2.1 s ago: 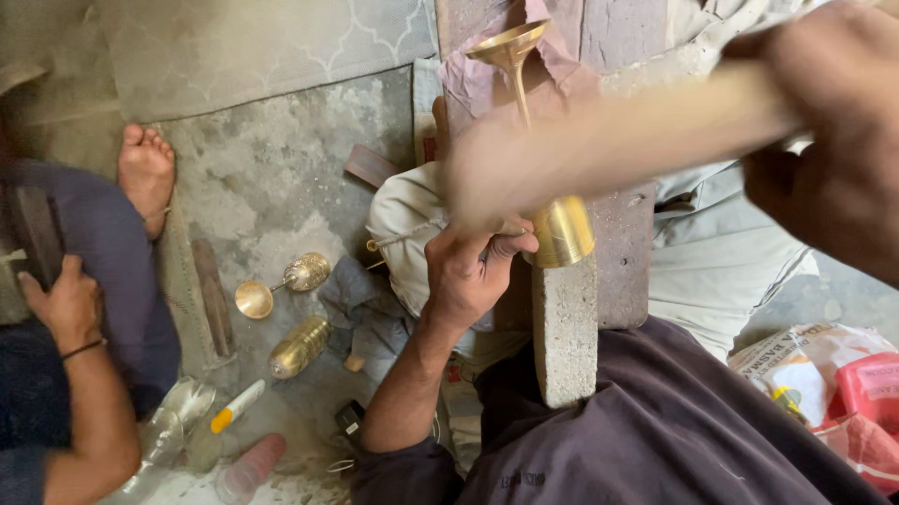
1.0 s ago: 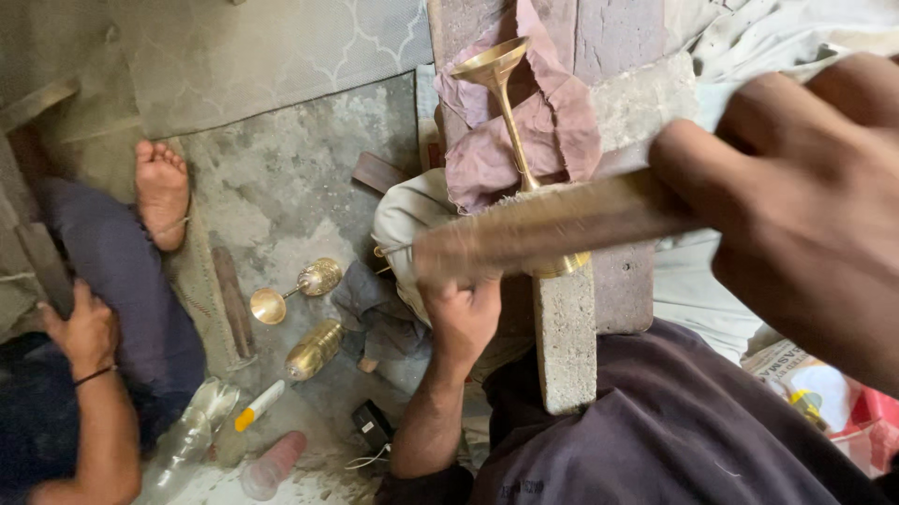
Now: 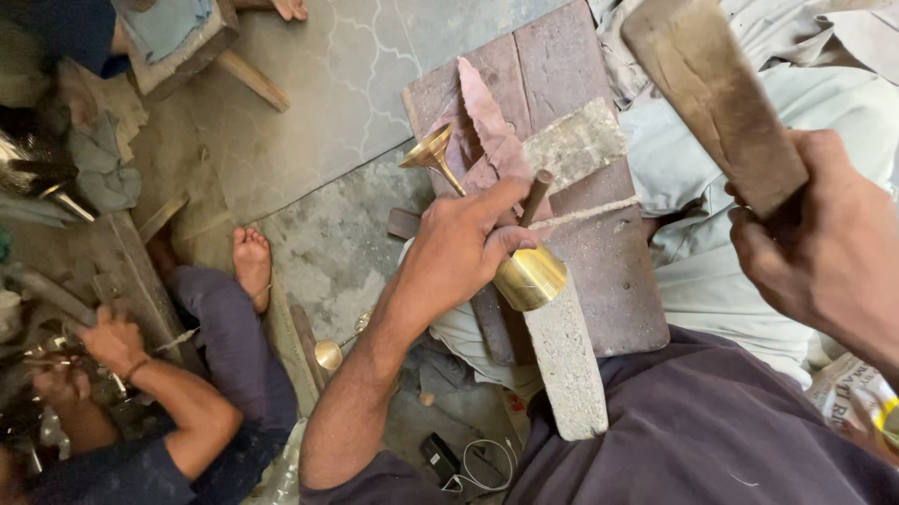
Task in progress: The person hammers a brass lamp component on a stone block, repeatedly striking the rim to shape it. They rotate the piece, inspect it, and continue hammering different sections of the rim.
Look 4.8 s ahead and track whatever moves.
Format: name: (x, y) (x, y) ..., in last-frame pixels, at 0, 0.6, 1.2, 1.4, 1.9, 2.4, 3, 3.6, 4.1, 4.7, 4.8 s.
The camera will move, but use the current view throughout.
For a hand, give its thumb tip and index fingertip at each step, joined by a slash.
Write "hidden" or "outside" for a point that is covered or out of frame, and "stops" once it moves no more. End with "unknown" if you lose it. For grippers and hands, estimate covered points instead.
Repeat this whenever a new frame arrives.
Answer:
wooden mallet stick: (723, 112) (747, 99) (771, 75) (769, 69) (745, 64) (634, 132) (547, 172) (648, 187) (676, 193) (632, 202) (597, 219)
metal chisel punch: (535, 198) (541, 206) (507, 223) (518, 223) (513, 235) (492, 242) (483, 249) (513, 256) (538, 261) (500, 246) (493, 244)
left hand: (535, 236)/(524, 194) (534, 242)/(529, 202) (516, 256)/(500, 217) (519, 257)/(508, 218) (523, 264)/(508, 227) (512, 263)/(493, 230) (499, 261)/(484, 249) (519, 270)/(520, 235) (525, 266)/(528, 244) (514, 271)/(510, 253) (511, 269)/(501, 253)
right hand: (754, 220)/(763, 155) (750, 191)/(780, 133) (748, 151)/(732, 120) (745, 142)/(724, 115) (757, 128)/(731, 102) (689, 127)/(672, 69) (650, 152)/(623, 113) (719, 168)/(698, 126) (726, 167)/(716, 143) (717, 194)/(697, 156) (640, 248)/(646, 199)

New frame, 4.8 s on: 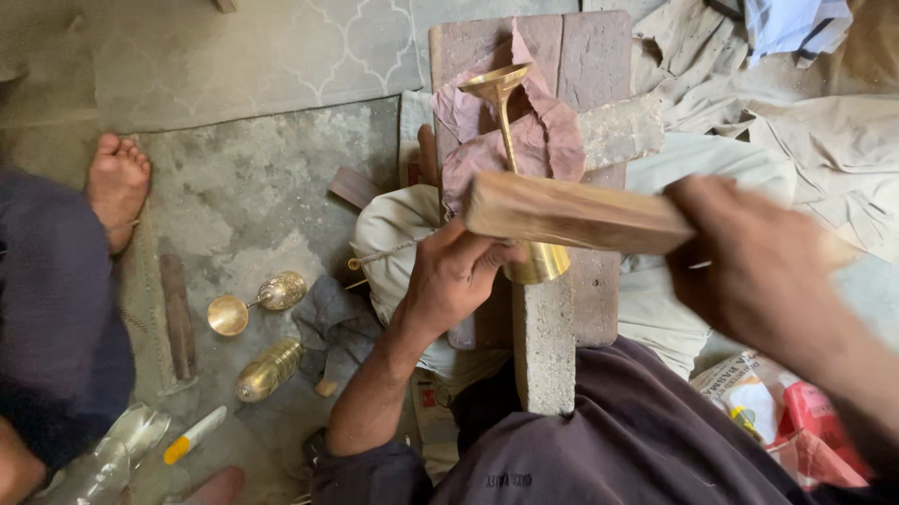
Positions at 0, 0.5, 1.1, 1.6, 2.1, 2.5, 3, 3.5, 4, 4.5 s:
wooden mallet stick: (618, 220) (554, 180) (776, 249) (779, 188) (806, 182) (737, 148) (796, 146) (734, 150) (675, 154) (668, 145)
metal chisel punch: (518, 219) (492, 197) (584, 205) (587, 211) (571, 213) (563, 216) (558, 223) (533, 231) (528, 237) (510, 238)
plain brass goblet: (531, 250) (516, 217) (500, 197) stops
left hand: (518, 250)/(518, 231) (520, 221)/(504, 193) (578, 239)/(583, 185) (579, 243)/(586, 196) (553, 239)/(562, 203) (555, 241)/(559, 199) (562, 250)/(556, 214) (555, 255)/(538, 216) (544, 251)/(527, 219) (529, 255)/(509, 225)
right hand: (652, 255)/(671, 212) (554, 262)/(547, 199) (746, 263)/(779, 225) (727, 236)/(736, 214) (747, 222)/(757, 209) (774, 187)/(781, 183) (752, 177)/(766, 169) (756, 175)/(777, 160) (720, 177)/(750, 152) (705, 185)/(740, 145)

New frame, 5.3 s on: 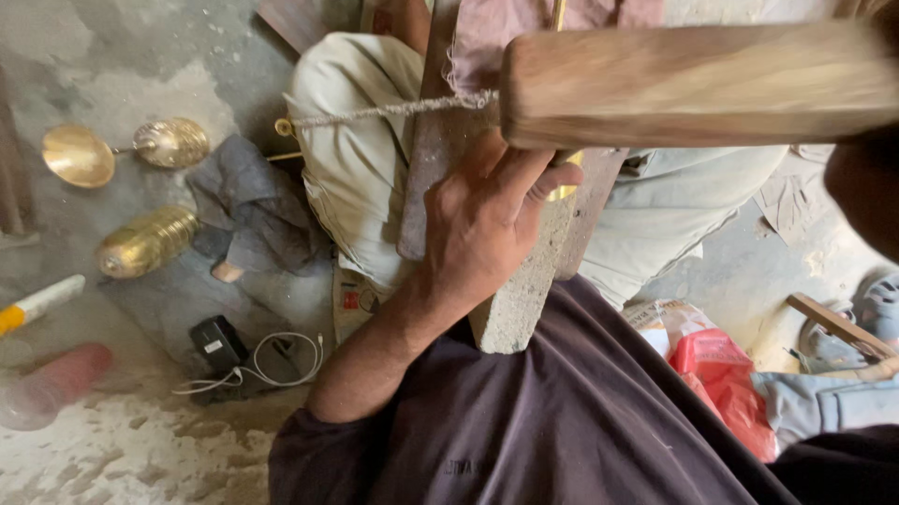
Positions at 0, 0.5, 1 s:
wooden mallet stick: (702, 87) (822, 64) (593, 81)
metal chisel punch: (560, 157) (568, 145) (444, 145)
plain brass goblet: (565, 168) (565, 168) (506, 121)
left hand: (573, 176)/(564, 131) (576, 177)/(564, 141) (465, 172)/(453, 156)
right hand: (727, 177)/(804, 123) (695, 185)/(779, 124) (503, 192)/(565, 122)

